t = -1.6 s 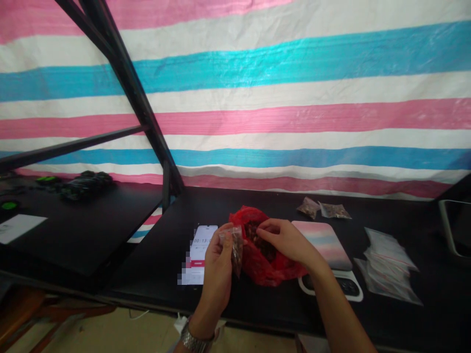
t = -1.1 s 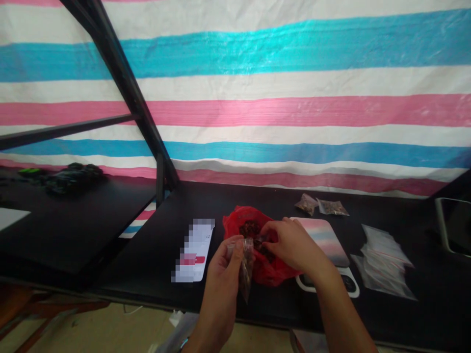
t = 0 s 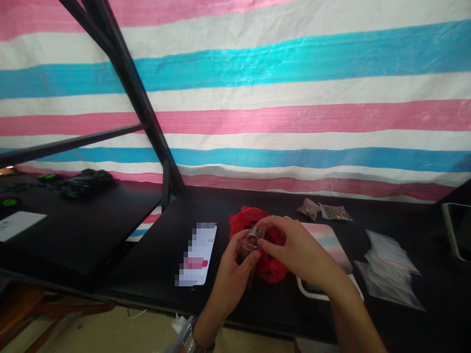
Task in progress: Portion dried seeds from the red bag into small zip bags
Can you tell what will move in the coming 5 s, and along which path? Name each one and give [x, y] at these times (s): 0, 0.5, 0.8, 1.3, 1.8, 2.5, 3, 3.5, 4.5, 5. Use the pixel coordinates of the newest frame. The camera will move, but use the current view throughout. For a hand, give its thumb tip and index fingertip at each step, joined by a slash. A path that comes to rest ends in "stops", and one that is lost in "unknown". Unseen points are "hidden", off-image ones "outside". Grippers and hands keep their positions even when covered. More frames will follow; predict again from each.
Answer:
small clear zip bag of seeds: [250, 251] [249, 245] [244, 252] [240, 262] [262, 235] [267, 255] [261, 249] [279, 243] [320, 238] [320, 238]
left hand: [259, 249]/[252, 232] [254, 241]/[252, 229] [246, 240]/[245, 231] [233, 234]/[245, 228] [247, 242]/[243, 230] [267, 245]/[262, 251] [256, 244]/[259, 247] [265, 239]/[274, 234] [307, 265]/[318, 267] unknown
right hand: [261, 239]/[254, 229] [259, 233]/[254, 224] [265, 227]/[263, 223] [247, 244]/[240, 243] [275, 215]/[271, 221] [264, 231]/[259, 237] [264, 232]/[259, 227] [292, 227]/[287, 232] [351, 217]/[340, 217] [334, 217]/[326, 217]

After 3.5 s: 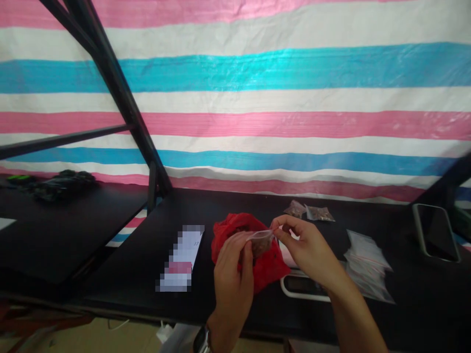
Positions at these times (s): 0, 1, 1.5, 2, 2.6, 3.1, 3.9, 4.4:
small clear zip bag of seeds: [260, 244] [303, 239] [303, 239] [303, 241] [300, 247] [277, 240] [238, 248] [236, 251]
left hand: [247, 241]/[256, 236] [287, 265]/[297, 267] unknown
right hand: [273, 229]/[269, 234] [332, 218]/[323, 218] [317, 219]/[310, 218] [306, 221]/[303, 225] [301, 225]/[298, 227] [286, 224]/[285, 231] [239, 236]/[234, 240] [233, 238]/[229, 239]

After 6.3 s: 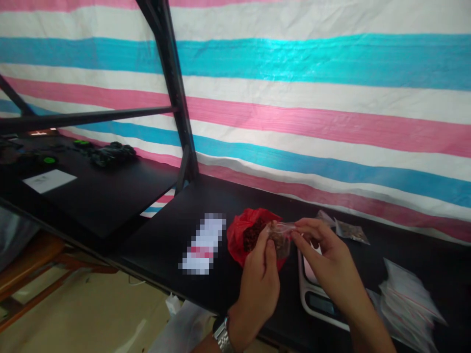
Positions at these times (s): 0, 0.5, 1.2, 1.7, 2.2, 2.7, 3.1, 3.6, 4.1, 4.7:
small clear zip bag of seeds: [280, 240] [293, 249] [332, 258] [332, 258] [332, 258] [333, 257] [336, 255] [274, 244] [261, 250] [264, 248]
left hand: [270, 239]/[272, 225] [279, 247]/[287, 232] [284, 255]/[291, 251] [290, 264]/[300, 263] [287, 267]/[301, 271] [286, 264]/[298, 270] [289, 261]/[295, 253] [269, 238]/[281, 249] [258, 234]/[274, 254] [254, 241]/[280, 246]
right hand: [291, 231]/[293, 227] [309, 237]/[302, 238] [362, 240]/[353, 235] [362, 234]/[352, 232] [348, 239]/[339, 236] [341, 242]/[332, 236] [342, 242]/[340, 237] [278, 222]/[272, 217] [265, 229]/[259, 227] [267, 230]/[261, 223]

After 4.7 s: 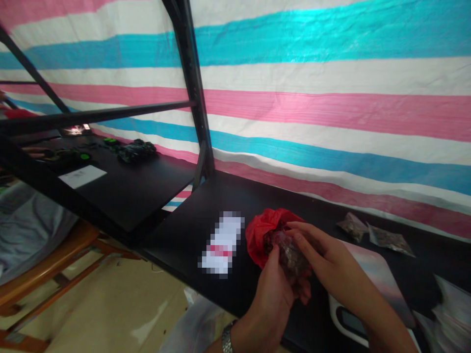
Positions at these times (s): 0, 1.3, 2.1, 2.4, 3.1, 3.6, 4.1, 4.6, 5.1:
small clear zip bag of seeds: [290, 254] [375, 272] [371, 271] [370, 272] [370, 272] [370, 272] [371, 275] [384, 270] [344, 253]
left hand: [276, 244]/[307, 252] [307, 260]/[319, 255] [323, 297]/[355, 304] [330, 303]/[364, 313] [337, 306]/[372, 319] [332, 297]/[362, 310] [333, 299]/[362, 314] [372, 246]/[374, 252] [330, 234]/[333, 245]
right hand: [293, 234]/[284, 224] [386, 253]/[379, 257] [393, 242]/[373, 243] [393, 237]/[374, 242] [399, 242]/[379, 248] [385, 243]/[371, 245] [378, 248]/[371, 252] [378, 245]/[370, 234] [350, 234]/[353, 225]

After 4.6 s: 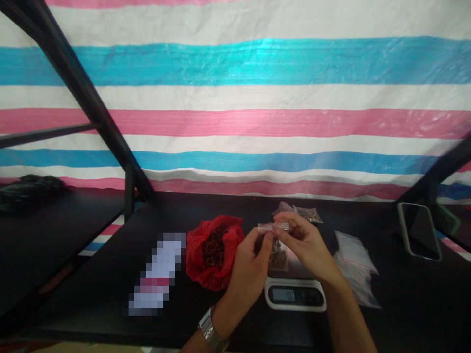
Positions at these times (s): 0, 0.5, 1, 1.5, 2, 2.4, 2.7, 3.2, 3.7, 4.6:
small clear zip bag of seeds: [277, 249] [253, 249] [255, 252] [256, 249] [258, 251] [261, 258] [261, 257] [315, 211] [299, 215] [299, 215]
small clear zip bag: hidden hidden hidden hidden hidden hidden hidden hidden [349, 249] [273, 257]
left hand: [274, 232]/[280, 235] [245, 232]/[254, 239] [244, 237]/[253, 240] [244, 238]/[250, 242] [242, 238]/[250, 241] [246, 240]/[253, 245] [248, 245]/[258, 247] [233, 247]/[243, 243] [227, 249]/[238, 248] [289, 278]/[270, 236]
right hand: [273, 230]/[273, 222] [256, 228]/[261, 218] [250, 231]/[256, 221] [248, 236]/[249, 224] [248, 235]/[256, 222] [253, 239]/[258, 221] [254, 237]/[248, 226] [308, 202]/[313, 206] [353, 242]/[357, 242] [275, 258]/[274, 268]

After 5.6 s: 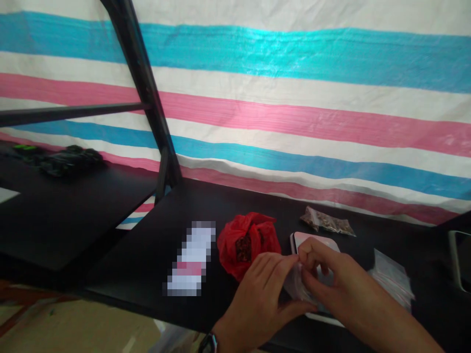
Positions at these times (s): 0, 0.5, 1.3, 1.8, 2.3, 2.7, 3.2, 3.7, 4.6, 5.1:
small clear zip bag: [297, 280] [222, 250] [253, 282] [251, 278] [248, 275] [238, 264] [256, 251] [263, 242] [266, 246] [261, 245]
left hand: [319, 309]/[301, 260] [224, 248]/[222, 234] [254, 267]/[254, 269] [256, 258]/[256, 268] [253, 259]/[258, 264] [241, 250]/[244, 244] [265, 251]/[259, 232] [265, 250]/[258, 224] [268, 255]/[256, 223] [266, 254]/[255, 222]
right hand: [302, 271]/[301, 275] [249, 251]/[245, 250] [260, 236]/[258, 237] [246, 237]/[246, 240] [258, 233]/[258, 235] [260, 232]/[261, 234] [274, 230]/[274, 225] [271, 244]/[265, 232] [271, 252]/[266, 234] [272, 247]/[257, 234]

